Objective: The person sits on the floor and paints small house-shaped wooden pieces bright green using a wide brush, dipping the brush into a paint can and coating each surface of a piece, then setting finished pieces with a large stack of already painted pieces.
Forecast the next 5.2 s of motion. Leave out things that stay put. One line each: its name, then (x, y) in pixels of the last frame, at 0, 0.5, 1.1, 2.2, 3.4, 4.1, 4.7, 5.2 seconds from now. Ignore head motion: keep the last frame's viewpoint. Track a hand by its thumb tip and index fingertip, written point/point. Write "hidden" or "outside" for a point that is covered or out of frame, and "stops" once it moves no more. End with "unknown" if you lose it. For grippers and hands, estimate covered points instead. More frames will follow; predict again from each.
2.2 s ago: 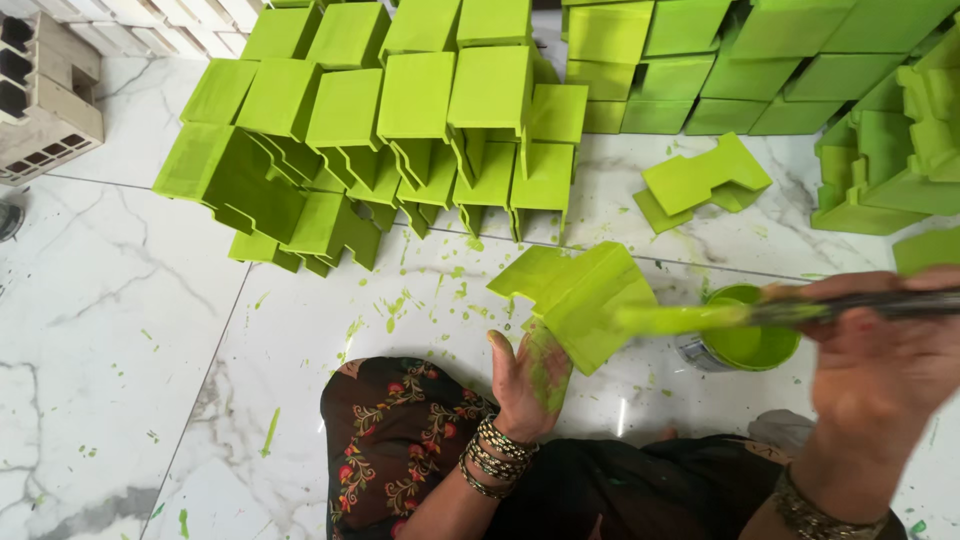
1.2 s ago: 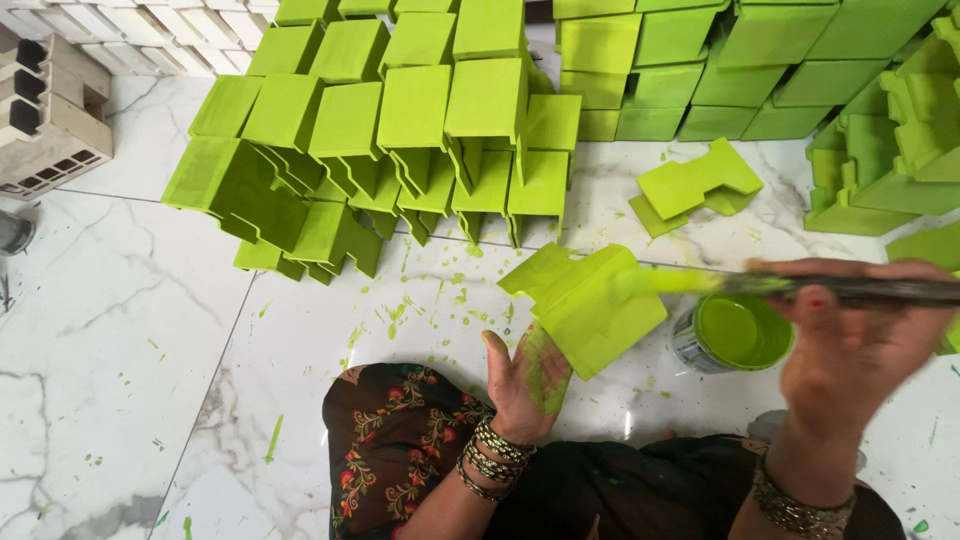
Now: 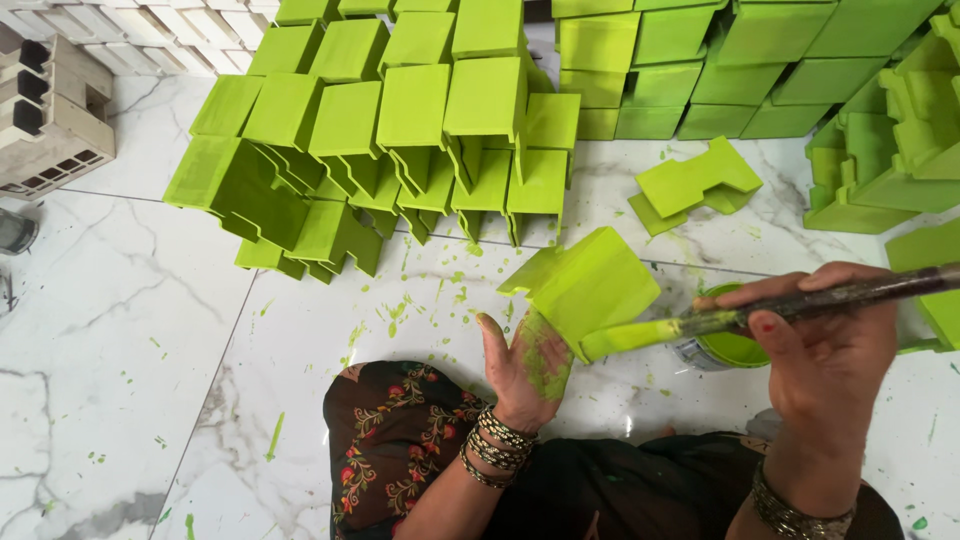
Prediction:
green wooden house-shaped piece: (588, 288) (587, 286) (591, 309) (596, 318) (594, 312) (587, 308) (577, 301) (566, 294)
wide paintbrush: (768, 312) (798, 315) (822, 273) (796, 291) (755, 333) (769, 348) (767, 352) (757, 359)
left hand: (476, 310)/(563, 281) (465, 305)/(551, 282) (460, 299)/(554, 276) (468, 302)/(562, 279) (462, 295)/(558, 268) (447, 290)/(545, 270) (443, 297)/(530, 277) (448, 303)/(524, 279)
right hand: (767, 308)/(812, 296) (876, 320)/(914, 300) (901, 288)/(879, 287) (856, 291)/(885, 287) (765, 328)/(830, 329) (733, 346)/(791, 333) (712, 357)/(754, 328) (700, 361)/(730, 342)

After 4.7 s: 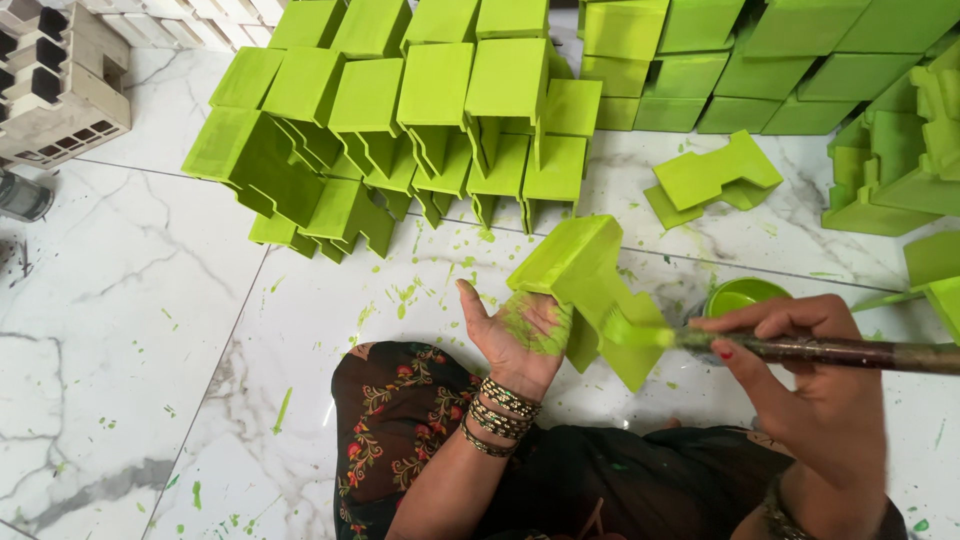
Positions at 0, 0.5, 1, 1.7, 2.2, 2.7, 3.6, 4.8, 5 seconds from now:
wide paintbrush: (780, 348) (771, 354) (765, 290) (783, 289) (800, 291) (794, 306) (808, 297) (798, 342) (815, 346)
left hand: (454, 281)/(542, 265) (459, 287)/(536, 266) (461, 271)/(549, 252) (464, 269)/(552, 251) (463, 270)/(550, 252) (464, 268)/(554, 257) (474, 265)/(571, 261) (489, 264)/(577, 267) (477, 260)/(565, 258)
right hand: (724, 351)/(769, 323) (712, 354)/(744, 336) (780, 292)/(821, 291) (829, 302)/(870, 308) (865, 305)/(896, 311) (839, 320)/(880, 333) (898, 325)/(927, 319) (844, 339)/(886, 349) (866, 345)/(900, 344)

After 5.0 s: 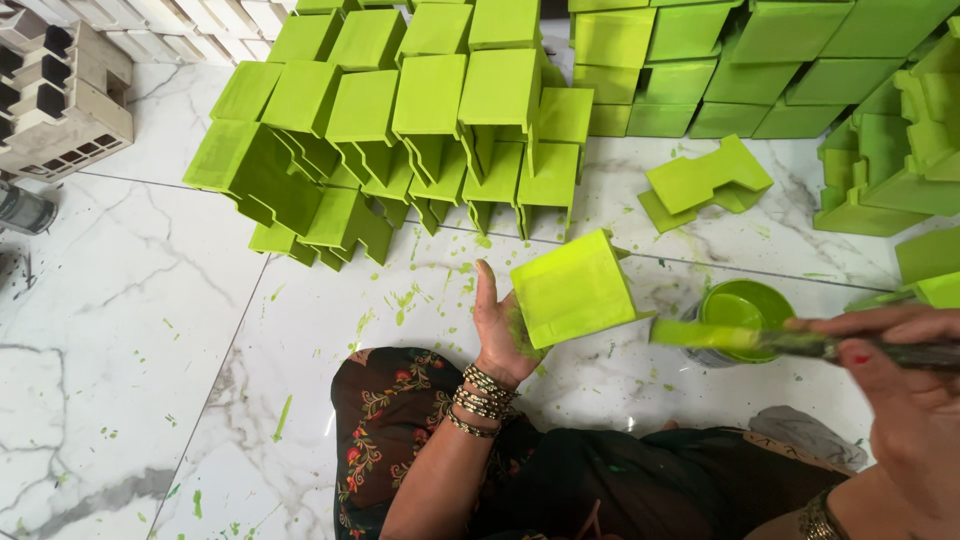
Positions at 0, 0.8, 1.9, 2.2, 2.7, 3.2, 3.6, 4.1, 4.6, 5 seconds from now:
green wooden house-shaped piece: (576, 291) (555, 282) (590, 298) (610, 311) (602, 304) (585, 292) (587, 290) (589, 291) (590, 292) (584, 285)
wide paintbrush: (807, 345) (825, 287) (873, 283) (841, 280) (781, 313) (799, 324) (788, 341) (783, 334) (795, 337) (800, 371)
left hand: (474, 265)/(561, 262) (472, 269)/(537, 257) (455, 271)/(554, 254) (465, 279)/(565, 260) (454, 276)/(553, 260) (442, 276)/(539, 251) (448, 274)/(543, 248) (456, 276)/(546, 254) (459, 269)/(554, 246) (456, 273)/(546, 249)
right hand: (856, 343)/(889, 342) (785, 296)/(794, 290) (904, 284)/(930, 271) (939, 291)/(914, 291) (781, 308)/(851, 319) (834, 337)/(895, 349) (752, 331)/(828, 338) (760, 321)/(837, 339) (808, 335)/(868, 359) (755, 363)/(817, 352)

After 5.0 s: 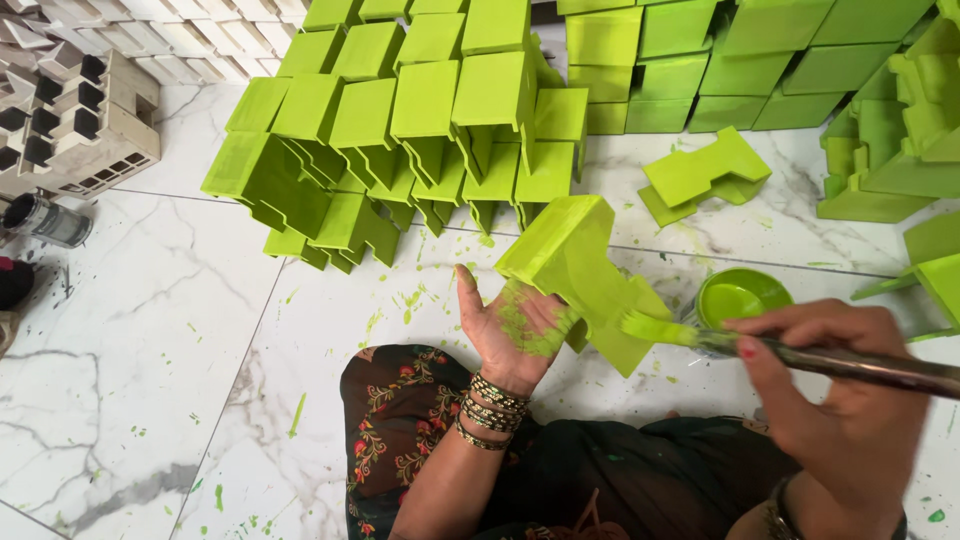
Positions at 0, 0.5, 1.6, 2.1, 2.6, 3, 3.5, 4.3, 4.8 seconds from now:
green wooden house-shaped piece: (582, 279) (587, 280) (574, 274) (575, 269) (566, 267) (563, 266) (568, 266) (570, 272) (563, 272)
wide paintbrush: (789, 354) (770, 348) (782, 405) (778, 381) (766, 420) (774, 388) (802, 347) (789, 296) (815, 324)
left hand: (457, 270)/(544, 245) (464, 268)/(549, 249) (455, 280)/(536, 248) (431, 268)/(534, 255) (435, 282)/(518, 251) (424, 278)/(521, 270) (422, 272)/(511, 242) (432, 265)/(518, 236) (430, 270)/(513, 239)
right hand: (746, 348)/(805, 334) (726, 337)/(789, 338) (729, 390)/(767, 381) (746, 381)/(787, 370) (706, 411)/(738, 403) (769, 393)/(836, 385) (826, 348)/(876, 338) (827, 302)/(881, 309) (851, 326)/(888, 327)

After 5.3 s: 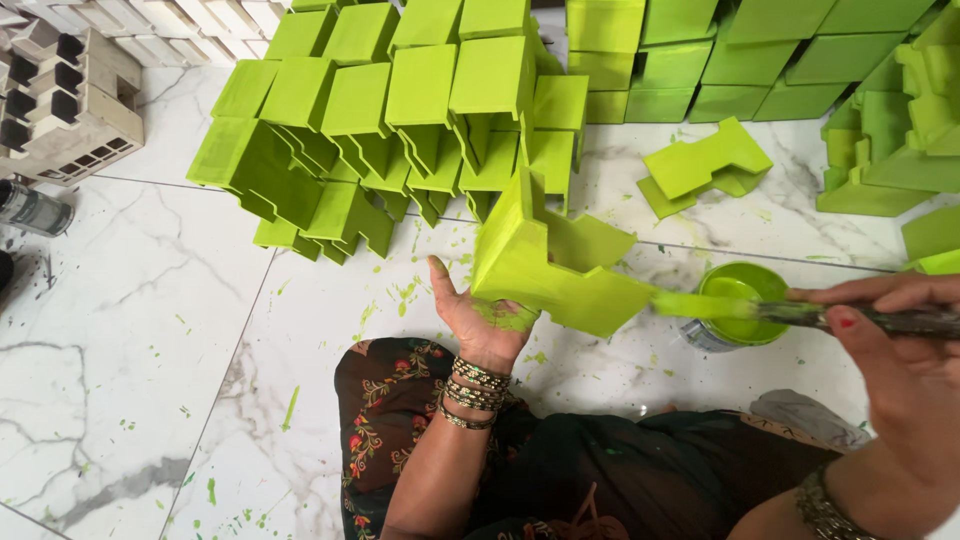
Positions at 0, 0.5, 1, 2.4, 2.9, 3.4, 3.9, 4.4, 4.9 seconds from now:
green wooden house-shaped piece: (552, 262) (553, 260) (549, 259) (558, 280) (558, 280) (558, 278) (559, 293) (561, 294) (555, 277)
wide paintbrush: (807, 314) (788, 302) (831, 282) (775, 341) (770, 351) (759, 359) (774, 299) (774, 304) (800, 290)
left hand: (427, 258)/(504, 225) (426, 260)/(506, 229) (425, 258)/(505, 243) (441, 270)/(535, 244) (444, 272)/(537, 247) (444, 270)/(539, 246) (451, 266)/(550, 254) (453, 263)/(554, 255) (446, 263)/(536, 250)
right hand: (842, 308)/(882, 317) (843, 316)/(881, 325) (924, 316)/(941, 310) (765, 343)/(818, 350) (734, 354)/(785, 354) (733, 371)/(778, 359) (832, 329)/(874, 335) (855, 339)/(889, 332) (879, 311)/(898, 317)

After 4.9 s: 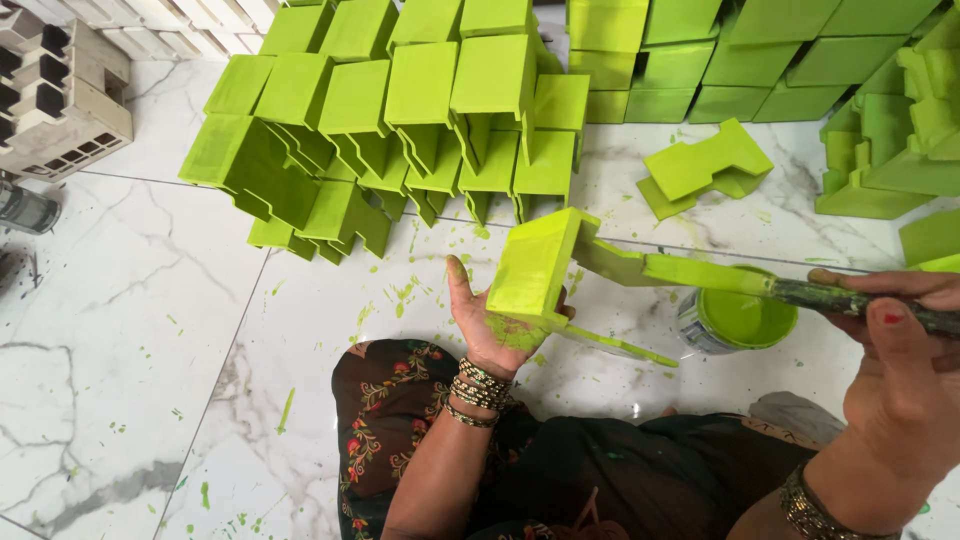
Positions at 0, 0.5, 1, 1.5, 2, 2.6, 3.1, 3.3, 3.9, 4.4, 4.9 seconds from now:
green wooden house-shaped piece: (555, 279) (551, 269) (556, 270) (587, 287) (586, 288) (592, 293) (599, 290) (598, 291) (599, 294) (594, 268) (584, 231)
wide paintbrush: (802, 294) (830, 287) (837, 278) (807, 275) (803, 277) (793, 278) (752, 308) (789, 272) (764, 294) (769, 306) (759, 367)
left hand: (444, 264)/(536, 251) (432, 260)/(509, 260) (442, 263)/(526, 244) (466, 257)/(551, 246) (462, 257)/(549, 247) (477, 260)/(563, 254) (481, 259)/(570, 251) (481, 263)/(570, 255) (484, 263)/(571, 258) (500, 273)/(579, 247) (507, 309)/(572, 243)
right hand: (882, 316)/(901, 322) (945, 306)/(904, 305) (945, 307)/(914, 300) (916, 296)/(902, 299) (831, 294)/(863, 304) (831, 296)/(873, 303) (742, 307)/(809, 302) (830, 287)/(871, 279) (770, 295)/(831, 300) (818, 317)/(870, 318) (784, 382)/(856, 388)

